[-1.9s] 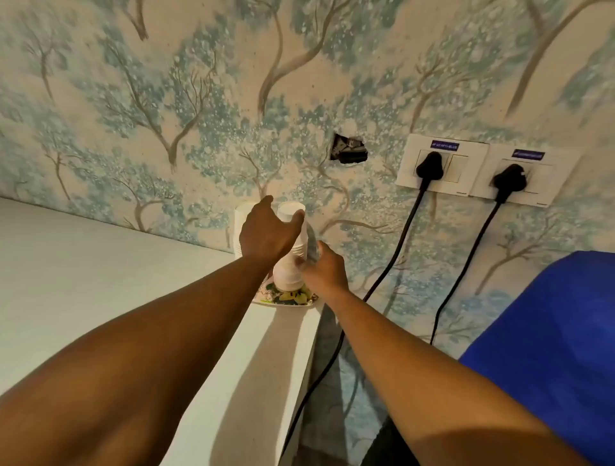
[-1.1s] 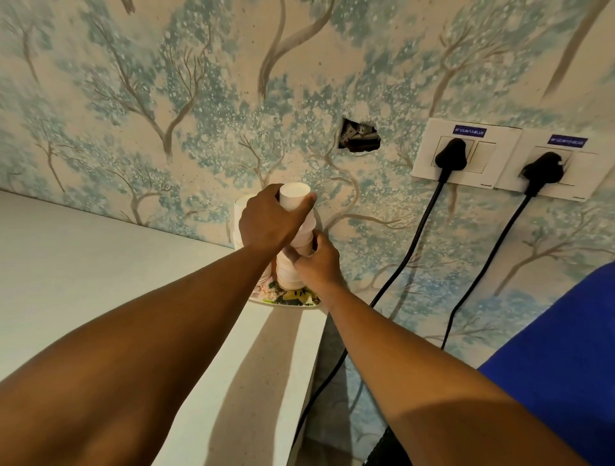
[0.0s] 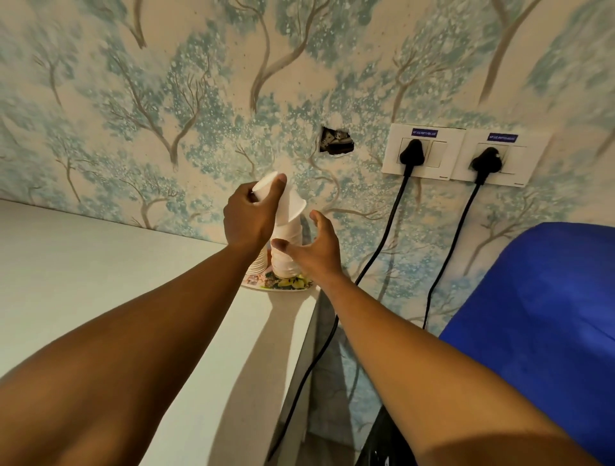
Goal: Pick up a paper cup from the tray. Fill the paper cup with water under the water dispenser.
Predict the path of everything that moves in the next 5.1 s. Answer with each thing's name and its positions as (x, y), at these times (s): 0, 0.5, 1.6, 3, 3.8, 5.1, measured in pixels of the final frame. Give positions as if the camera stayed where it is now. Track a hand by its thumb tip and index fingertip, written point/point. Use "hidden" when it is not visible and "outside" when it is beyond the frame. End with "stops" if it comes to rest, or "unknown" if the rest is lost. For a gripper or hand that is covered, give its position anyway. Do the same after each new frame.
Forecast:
white paper cup: (281, 197) (302, 276) outside outside outside outside
left hand: (281, 175)/(269, 186) (280, 242)/(282, 262) (335, 462)/outside outside outside outside
right hand: (274, 241)/(313, 212) (287, 297)/(321, 256) outside outside outside outside

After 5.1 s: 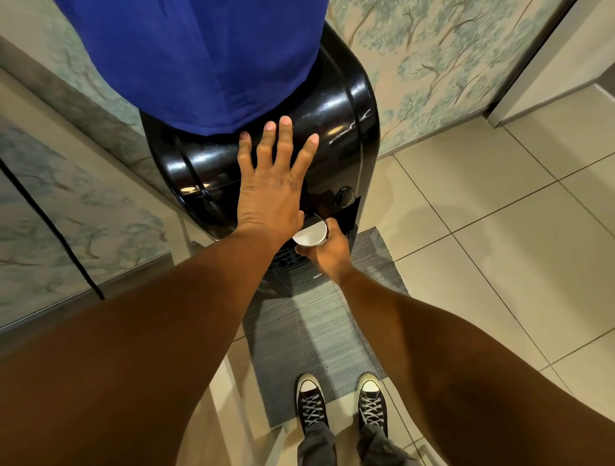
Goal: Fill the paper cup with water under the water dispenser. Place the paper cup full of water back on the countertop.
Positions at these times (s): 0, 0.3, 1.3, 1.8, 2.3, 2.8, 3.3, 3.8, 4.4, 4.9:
white paper cup: (310, 233) (310, 234) (308, 235) (308, 234) (308, 236) (307, 235) (313, 244) (337, 230) (331, 183) (255, 115)
left hand: (305, 209)/(308, 129) (304, 209)/(308, 130) (303, 209)/(309, 131) (302, 209)/(308, 132) (302, 209)/(308, 132) (301, 208)/(309, 131) (305, 216)/(308, 130) (335, 211)/(311, 126) (368, 142)/(289, 90) (283, 104)/(219, 90)
right hand: (295, 250)/(315, 227) (294, 250)/(313, 229) (289, 249)/(311, 230) (289, 248)/(311, 228) (291, 251)/(312, 230) (290, 249)/(310, 230) (301, 263)/(319, 233) (322, 253)/(340, 218) (315, 213)/(336, 162) (238, 161)/(265, 80)

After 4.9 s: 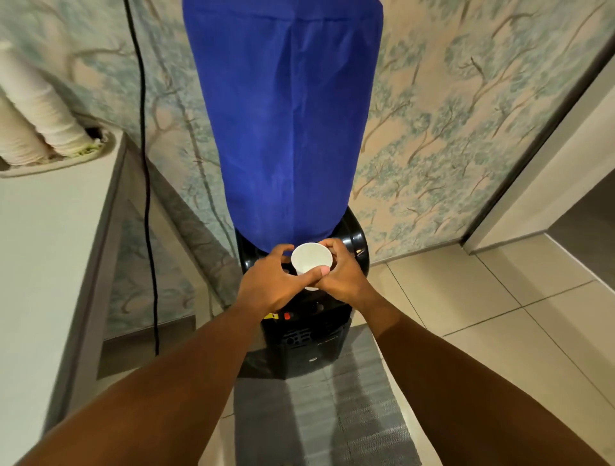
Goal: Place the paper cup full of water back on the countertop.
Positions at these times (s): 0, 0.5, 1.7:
white paper cup: (311, 261) (224, 231) outside
left hand: (328, 268)/(295, 245) (241, 234)/(220, 222) outside
right hand: (300, 279)/(316, 245) (213, 253)/(229, 213) outside

